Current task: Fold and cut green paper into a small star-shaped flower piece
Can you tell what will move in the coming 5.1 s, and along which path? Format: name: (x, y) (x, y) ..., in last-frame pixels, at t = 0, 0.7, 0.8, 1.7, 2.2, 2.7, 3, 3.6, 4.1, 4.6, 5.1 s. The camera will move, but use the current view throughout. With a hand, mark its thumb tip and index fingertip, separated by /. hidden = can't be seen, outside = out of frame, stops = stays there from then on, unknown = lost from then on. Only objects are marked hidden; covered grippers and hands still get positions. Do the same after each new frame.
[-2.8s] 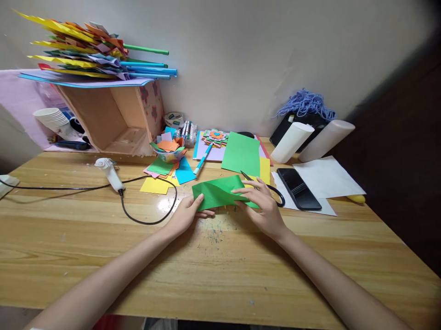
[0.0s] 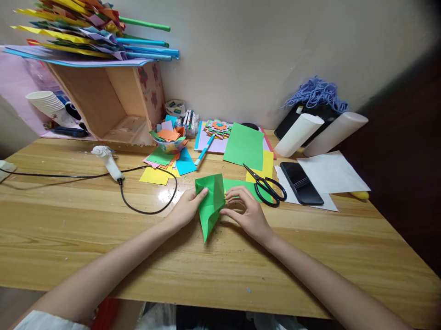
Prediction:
creased green paper square: (210, 203) (210, 205) (211, 204) (218, 199) (211, 200) (210, 194) (214, 200) (214, 207) (215, 210) (216, 199) (224, 204)
left hand: (222, 192)/(225, 199) (221, 194)/(227, 195) (220, 195)/(226, 197) (216, 189)/(233, 198) (223, 194)/(221, 201) (231, 210)/(226, 197) (231, 209)/(227, 206) (220, 191)/(220, 210) (229, 216)/(230, 208) (231, 210)/(224, 196) (234, 210)/(227, 197)
right hand: (232, 212)/(236, 204) (232, 219)/(234, 204) (235, 215)/(235, 205) (235, 211)/(244, 197) (226, 216)/(229, 219) (229, 210)/(235, 218) (230, 213)/(230, 218) (226, 219)/(230, 231) (233, 207)/(235, 216) (237, 202)/(240, 209) (238, 202)/(239, 193)

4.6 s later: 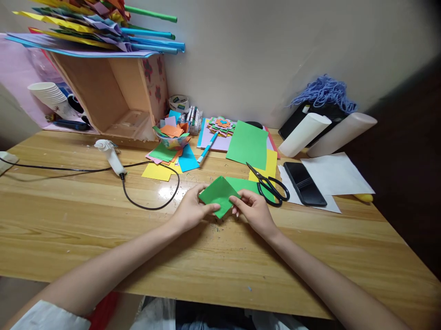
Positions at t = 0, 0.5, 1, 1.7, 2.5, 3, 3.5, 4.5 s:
creased green paper square: (219, 196) (227, 202) (226, 211) (225, 220) (224, 226) stops
left hand: (234, 208)/(227, 193) (237, 208)/(230, 195) (233, 208)/(217, 212) (235, 208)/(229, 220) (233, 206)/(229, 219) (235, 209)/(225, 224) (235, 209)/(222, 222) (229, 213)/(217, 217)
right hand: (240, 199)/(243, 207) (241, 200)/(243, 191) (240, 203)/(239, 191) (237, 204)/(233, 202) (241, 211)/(235, 210) (237, 209)/(233, 207) (236, 207)/(235, 212) (234, 211)/(235, 214)

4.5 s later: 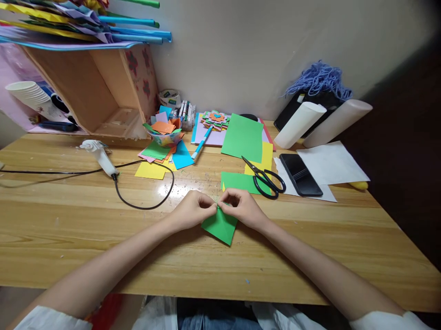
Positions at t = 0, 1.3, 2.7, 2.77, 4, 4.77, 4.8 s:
creased green paper square: (221, 224) (219, 222) (212, 212) (211, 207) (214, 184) (221, 190) (221, 191)
left hand: (225, 209)/(211, 214) (227, 208)/(219, 217) (220, 191)/(218, 199) (219, 188)/(216, 196) (210, 179)/(216, 181) (213, 182)/(221, 180) (215, 183)/(221, 181)
right hand: (229, 207)/(231, 210) (229, 205)/(231, 209) (229, 202)/(230, 204) (229, 204)/(229, 206) (238, 191)/(242, 190) (245, 188)/(242, 183) (243, 190)/(240, 183)

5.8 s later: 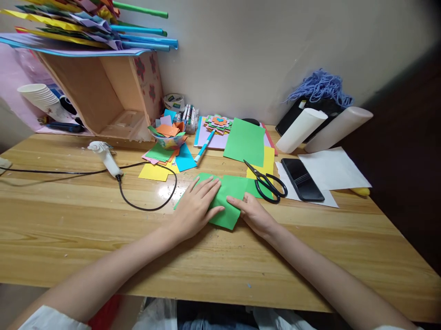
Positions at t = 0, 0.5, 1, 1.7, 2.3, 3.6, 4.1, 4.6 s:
creased green paper square: (219, 199) (222, 195) (222, 198) (228, 198) (232, 186) (259, 169) stops
left hand: (234, 212)/(236, 188) (230, 204)/(233, 191) (225, 201)/(234, 199) (230, 205)/(234, 190) (229, 200)/(235, 196) (258, 180)/(253, 183) (259, 180)/(258, 179) (259, 178)/(258, 178)
right hand: (238, 200)/(231, 192) (235, 205)/(232, 192) (233, 208)/(229, 195) (235, 209)/(232, 192) (242, 200)/(250, 186) (329, 179)/(342, 186) (318, 185)/(332, 192) (317, 186)/(334, 193)

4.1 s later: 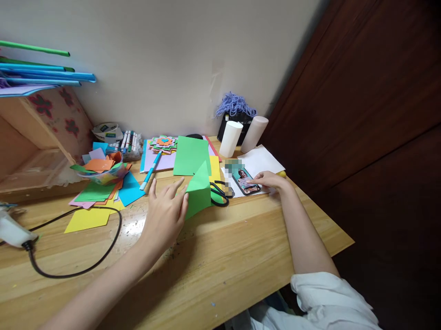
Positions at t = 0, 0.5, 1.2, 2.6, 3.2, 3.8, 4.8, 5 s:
right hand: (255, 185)/(267, 186) (254, 185)/(267, 187) (258, 185)/(266, 185) (262, 171)/(251, 168) (261, 172)/(251, 170) (268, 179)/(258, 178) (257, 168)/(248, 166) (265, 167)/(258, 167)

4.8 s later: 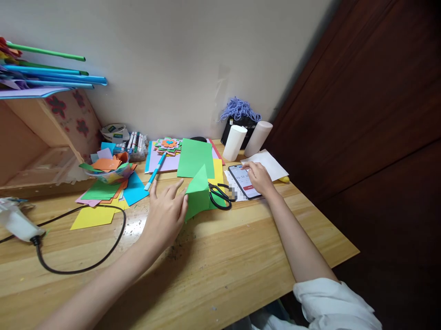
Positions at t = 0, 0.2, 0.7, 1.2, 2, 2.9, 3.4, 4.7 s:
creased green paper square: (198, 192) (197, 192) (195, 192) (193, 192) (197, 196) (193, 229) (191, 235) (190, 240)
right hand: (260, 172)/(252, 170) (269, 171)/(262, 171) (263, 178)/(256, 180) (249, 171)/(248, 168) (211, 204)/(207, 197) (210, 204)/(210, 201) (209, 207)/(210, 195) (220, 200)/(217, 200)

